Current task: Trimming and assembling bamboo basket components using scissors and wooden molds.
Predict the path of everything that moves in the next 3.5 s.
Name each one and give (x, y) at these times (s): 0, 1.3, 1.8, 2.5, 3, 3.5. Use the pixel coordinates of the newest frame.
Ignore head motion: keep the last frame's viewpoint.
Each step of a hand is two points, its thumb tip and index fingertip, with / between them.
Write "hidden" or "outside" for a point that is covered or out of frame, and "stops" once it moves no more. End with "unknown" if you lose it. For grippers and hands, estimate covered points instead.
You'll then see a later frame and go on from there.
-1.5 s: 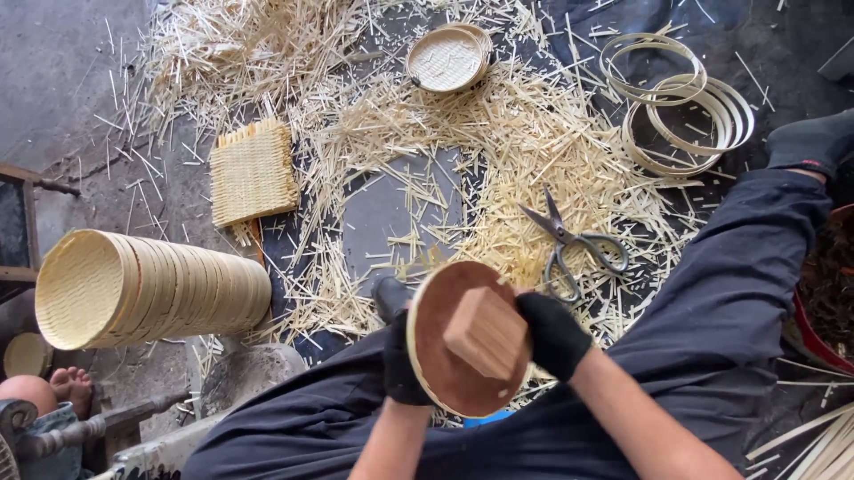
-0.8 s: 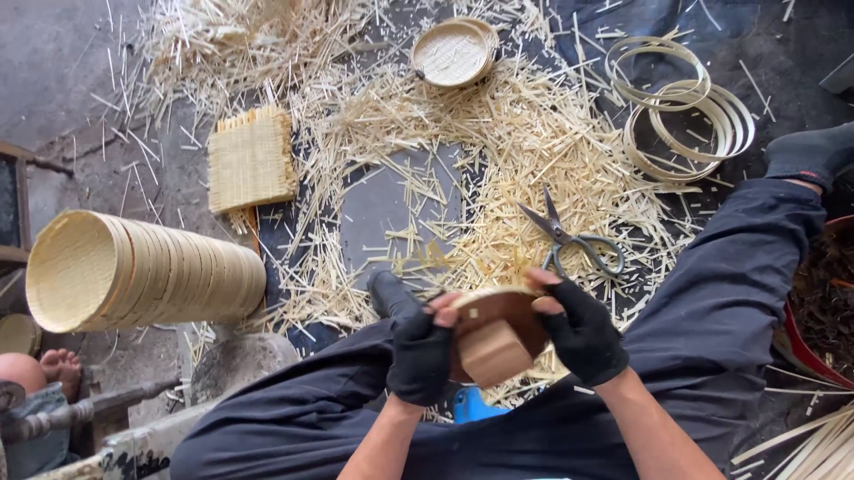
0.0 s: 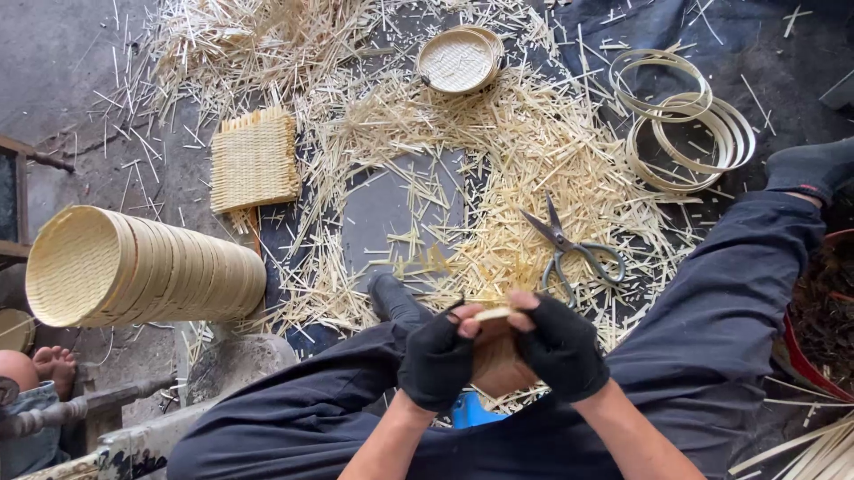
round wooden mold with block handle: (499, 352) (499, 362) (489, 328) (504, 323) (533, 288) (536, 298)
round woven bamboo tray: (495, 315) (502, 326) (489, 275) (498, 288) (521, 268) (519, 274)
left hand: (475, 322)/(480, 310) (483, 330)/(490, 308) (428, 307)/(438, 294) (468, 316)/(470, 299) (507, 291)/(514, 282) (507, 281)/(509, 294)
right hand: (523, 319)/(518, 296) (524, 332)/(515, 315) (550, 308)/(541, 284) (535, 303)/(546, 281) (509, 319)/(547, 272) (506, 317)/(540, 294)

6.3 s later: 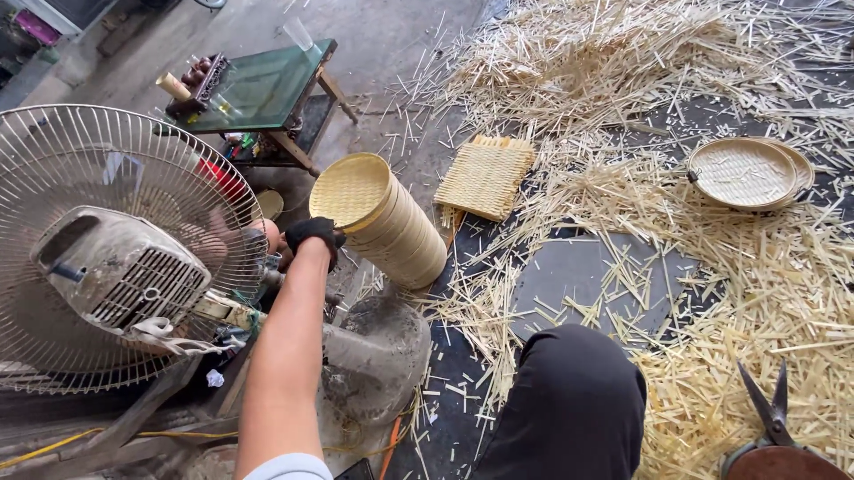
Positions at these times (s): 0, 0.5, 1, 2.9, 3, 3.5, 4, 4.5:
round wooden mold with block handle: (781, 467) (781, 467) (781, 467) hidden (611, 331) (610, 304) hidden hidden
square woven bamboo mat: (484, 176) (484, 176) (484, 176) (459, 193) (453, 199) (587, 287) (606, 373) (596, 375)
left hand: (349, 238)/(347, 237) (331, 254)/(326, 254) (397, 210)/(385, 207) (453, 206)/(453, 215) (454, 208)/(454, 215) (571, 326)/(568, 313) (549, 344)/(547, 342) (548, 353)/(548, 351)

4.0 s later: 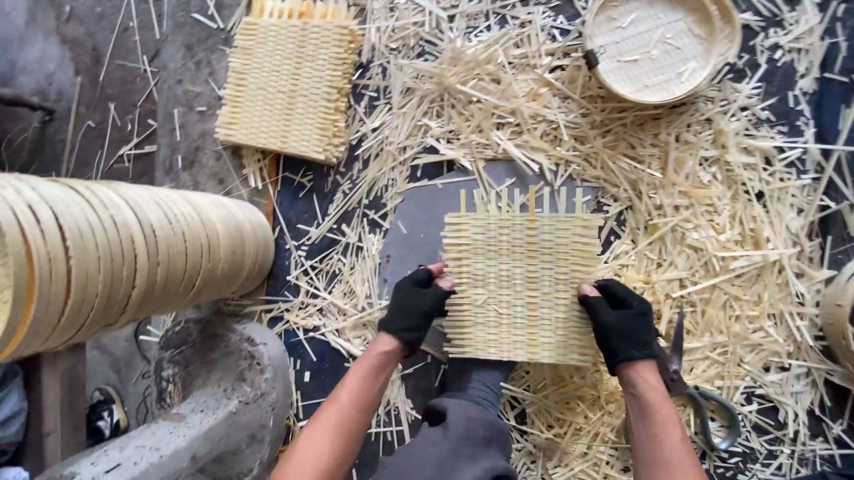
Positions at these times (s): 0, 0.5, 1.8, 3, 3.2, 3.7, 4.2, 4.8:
square woven bamboo mat: (520, 283) (509, 287) (506, 287) (512, 254) stops
large metal scissors: (678, 384) (678, 384) (678, 384) (675, 402) outside (622, 446) (603, 409) (615, 353)
left hand: (449, 280)/(447, 266) (450, 289)/(450, 280) (460, 287)/(453, 253) (539, 315)/(537, 240) stops
right hand: (580, 292)/(580, 293) (578, 287)/(580, 282) (576, 284)/(576, 290) (665, 442)/(698, 401) outside/(674, 458) (626, 423)/(605, 376) (614, 397)/(604, 358) (620, 332)/(604, 297)

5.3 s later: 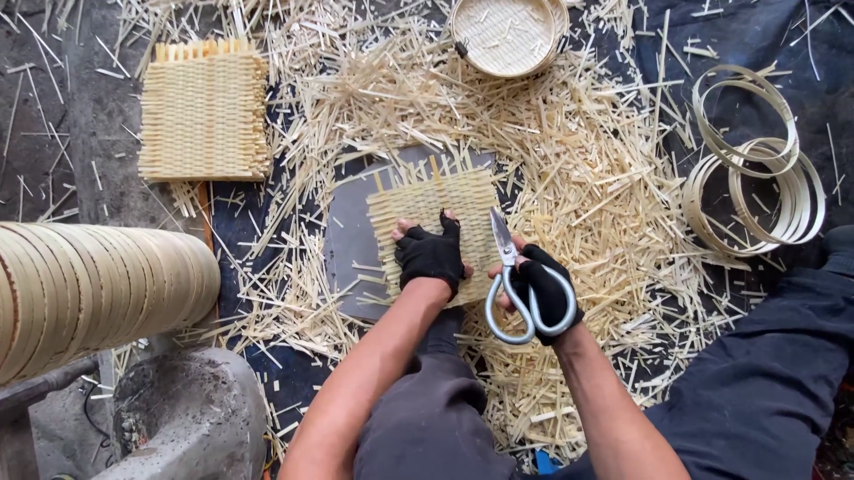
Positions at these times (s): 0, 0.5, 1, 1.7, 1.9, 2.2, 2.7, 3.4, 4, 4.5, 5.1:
square woven bamboo mat: (435, 233) (436, 234) (438, 234) (448, 251) (443, 248) (445, 250) (446, 252) (442, 228) (440, 234) (432, 237) (435, 227)
large metal scissors: (511, 264) (529, 310) (535, 300) (555, 294) stops
left hand: (470, 273)/(447, 210) (470, 269)/(448, 207) (471, 269)/(447, 207) (437, 268)/(468, 265) (425, 255)/(451, 237) (396, 266)/(382, 268) (397, 265)/(386, 270) (383, 243)/(375, 247) (405, 251)/(411, 223) (428, 267)/(424, 227) (443, 297)/(433, 230)
right hand: (522, 262)/(509, 241) (540, 306)/(522, 284) (546, 300)/(530, 274) (498, 236)/(499, 234) (486, 238)/(495, 237) (489, 239)/(506, 231) (492, 240)/(500, 238) (493, 223)/(498, 219) (485, 227)/(491, 225) (477, 231)/(493, 193) (442, 291)/(440, 243)

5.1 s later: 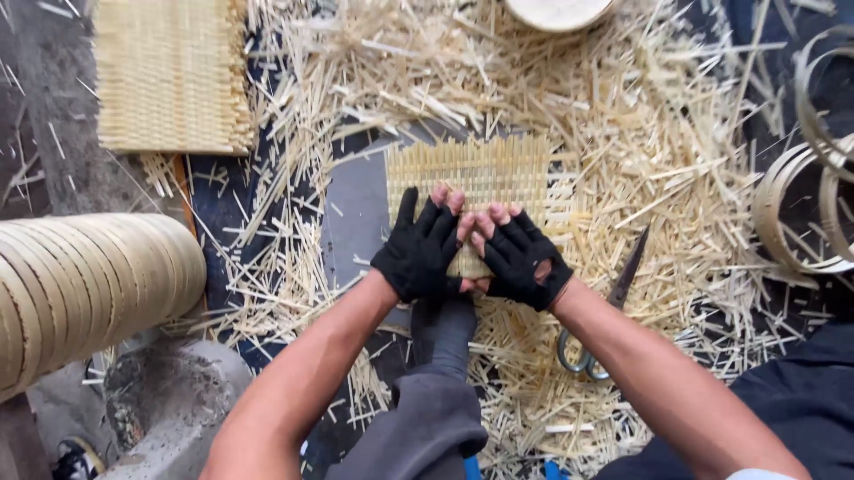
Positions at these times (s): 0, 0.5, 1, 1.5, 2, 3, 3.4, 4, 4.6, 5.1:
square woven bamboo mat: (470, 211) (469, 216) (463, 216) (461, 219) (461, 226) (460, 220) stops
left hand: (470, 287)/(466, 213) (462, 298)/(465, 217) (459, 289)/(462, 218) (448, 265)/(463, 220) (448, 256)/(461, 224) (453, 262)/(460, 222) (453, 266)/(459, 220) (456, 263)/(462, 223) (476, 291)/(468, 223) (476, 286)/(466, 221)
right hand: (470, 282)/(474, 231) (479, 287)/(477, 236) (478, 284)/(472, 235) (476, 225)/(463, 202) (462, 195)/(459, 164) (478, 289)/(474, 295) (471, 292)/(465, 303) (476, 301)/(471, 319) (486, 283)/(477, 240) (482, 284)/(477, 243)

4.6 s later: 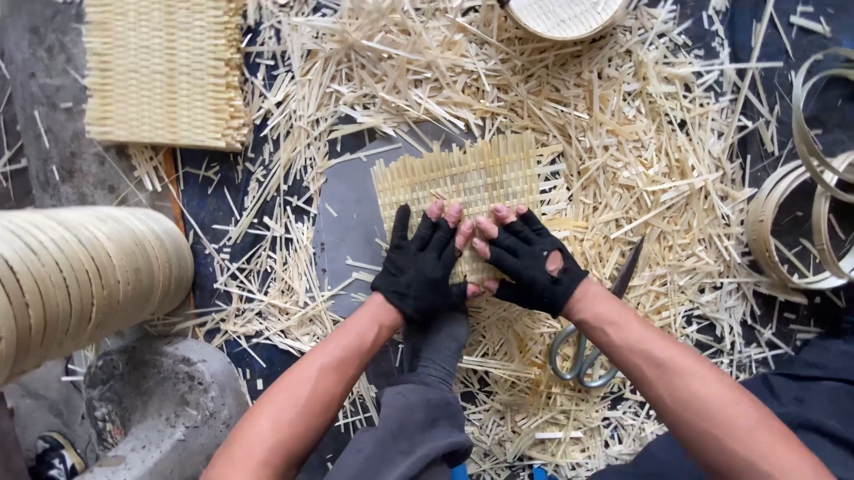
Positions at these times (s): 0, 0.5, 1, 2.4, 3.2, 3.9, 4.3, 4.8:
square woven bamboo mat: (460, 213) (464, 218) (476, 205) (495, 208) (466, 223) stops
thin bamboo ring: (830, 123) (830, 123) (830, 123) outside (510, 207) (486, 249) (485, 223) (474, 220)
left hand: (475, 289)/(468, 220) (475, 285)/(466, 218) (480, 280)/(476, 213) (494, 244)/(481, 209) (429, 230)/(428, 199) (350, 207)/(414, 203) (407, 228)/(403, 202) (413, 235)/(404, 218)
right hand: (486, 282)/(478, 239) (481, 282)/(478, 241) (493, 280)/(486, 238) outside (574, 237)/(565, 219) (553, 243)/(550, 227) (548, 219)/(551, 204) (531, 202)/(535, 196)

